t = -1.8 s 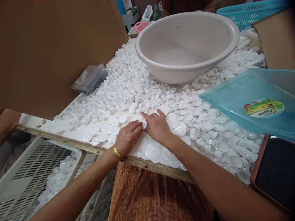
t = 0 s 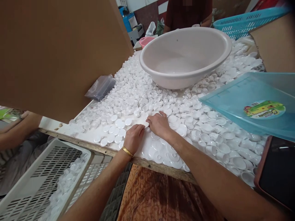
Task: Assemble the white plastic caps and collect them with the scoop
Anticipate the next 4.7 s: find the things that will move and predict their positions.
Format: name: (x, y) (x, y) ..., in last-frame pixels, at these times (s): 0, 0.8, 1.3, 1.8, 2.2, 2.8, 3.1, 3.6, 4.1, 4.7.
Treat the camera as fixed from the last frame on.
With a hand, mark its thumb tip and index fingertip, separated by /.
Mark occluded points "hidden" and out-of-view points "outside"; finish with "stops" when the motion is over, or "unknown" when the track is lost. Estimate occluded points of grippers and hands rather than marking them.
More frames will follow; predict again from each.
left hand: (144, 129)/(146, 129) (141, 129)/(143, 129) (144, 130)/(146, 129) (146, 132)/(148, 131) (145, 134)/(147, 133) (145, 131)/(148, 130) (144, 128)/(144, 126) (149, 129)/(146, 129) (147, 130)/(144, 127) (142, 121)/(144, 119)
right hand: (150, 121)/(147, 123) (147, 130)/(148, 127) (146, 129)/(149, 126) (148, 129)/(150, 126) (148, 125)/(147, 126) (147, 124)/(147, 127) (147, 124)/(147, 125) (150, 126)/(147, 126) (151, 125)/(147, 124) (156, 123)/(154, 124)

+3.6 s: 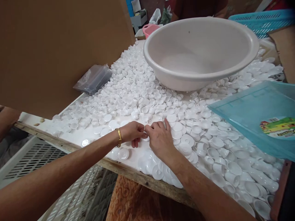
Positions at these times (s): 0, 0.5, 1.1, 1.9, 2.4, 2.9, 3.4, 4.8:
white plastic cap: hidden hidden hidden (153, 130) (147, 129) (142, 132) (141, 132) hidden
left hand: (149, 137)/(145, 137) (146, 137)/(142, 133) (141, 126)/(143, 123) (143, 127)/(144, 128) (144, 129)/(144, 133) (142, 130)/(143, 131) (143, 130)/(143, 131) (143, 120)/(146, 116)
right hand: (150, 133)/(146, 132) (152, 132)/(146, 130) (157, 131)/(154, 131) (154, 131)/(154, 127) (151, 131)/(148, 123) (147, 135)/(143, 133) (146, 143)/(141, 136) (157, 134)/(155, 135)

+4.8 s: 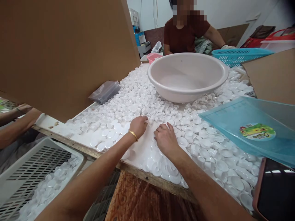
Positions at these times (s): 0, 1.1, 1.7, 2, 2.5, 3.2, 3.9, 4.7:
white plastic cap: hidden hidden hidden hidden hidden hidden (152, 138) (148, 132)
left hand: (146, 124)/(148, 122) (144, 135)/(147, 131) (146, 133)/(148, 134) (146, 135)/(148, 135) (148, 134)/(148, 135) (137, 133)/(138, 130) (148, 134)/(148, 141) (147, 130)/(145, 133)
right hand: (158, 136)/(156, 137) (149, 136)/(147, 132) (150, 138)/(147, 134) (150, 138)/(149, 140) (148, 144)/(145, 141) (140, 150)/(136, 141) (156, 129)/(155, 130) (152, 132)/(150, 130)

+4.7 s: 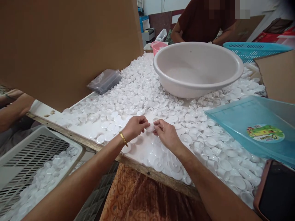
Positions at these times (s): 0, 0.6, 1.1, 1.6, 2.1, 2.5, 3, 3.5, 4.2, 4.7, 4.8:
left hand: (149, 124)/(147, 127) (150, 126)/(148, 126) (153, 128)/(145, 128) (139, 128)/(139, 125) (156, 119)/(155, 121) (152, 130)/(152, 125) (142, 129)/(144, 125) (151, 127)/(149, 129) stops
right hand: (155, 127)/(153, 125) (154, 132)/(152, 132) (153, 138)/(149, 130) (147, 141)/(142, 130) (159, 134)/(161, 132) (164, 134)/(165, 132) (161, 127)/(156, 123) (156, 127)/(153, 123) (155, 129)/(152, 127) stops

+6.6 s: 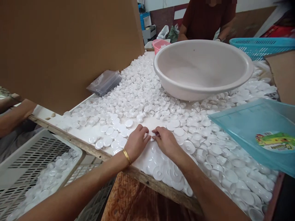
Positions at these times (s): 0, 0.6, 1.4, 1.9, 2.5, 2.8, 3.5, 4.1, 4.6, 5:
left hand: (151, 137)/(150, 136) (151, 143)/(154, 141) (137, 131)/(137, 127) (152, 128)/(151, 123) (156, 132)/(157, 134) (153, 134)/(153, 133) (153, 133)/(149, 132) (155, 134)/(151, 134) stops
right hand: (155, 137)/(153, 134) (157, 136)/(151, 134) (167, 130)/(163, 126) (160, 141)/(161, 136) (159, 132)/(158, 128) (158, 134)/(156, 132) (157, 140)/(153, 138) (159, 138)/(154, 135) (161, 136)/(157, 126) (159, 145)/(156, 145)

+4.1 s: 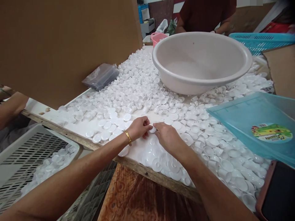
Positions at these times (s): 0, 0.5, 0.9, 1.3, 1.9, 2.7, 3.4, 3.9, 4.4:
left hand: (152, 127)/(149, 126) (153, 126)/(151, 126) (153, 126)/(151, 126) (151, 126)/(151, 126) (153, 122)/(151, 125) (153, 125)/(155, 125) (152, 127)/(154, 127) (154, 127)/(152, 126) (155, 128)/(150, 130)
right hand: (157, 130)/(152, 128) (159, 129)/(155, 119) (157, 137)/(154, 138) (152, 139)/(149, 135) (163, 133)/(162, 131) (159, 127)/(158, 127) (155, 127)/(152, 125) stops

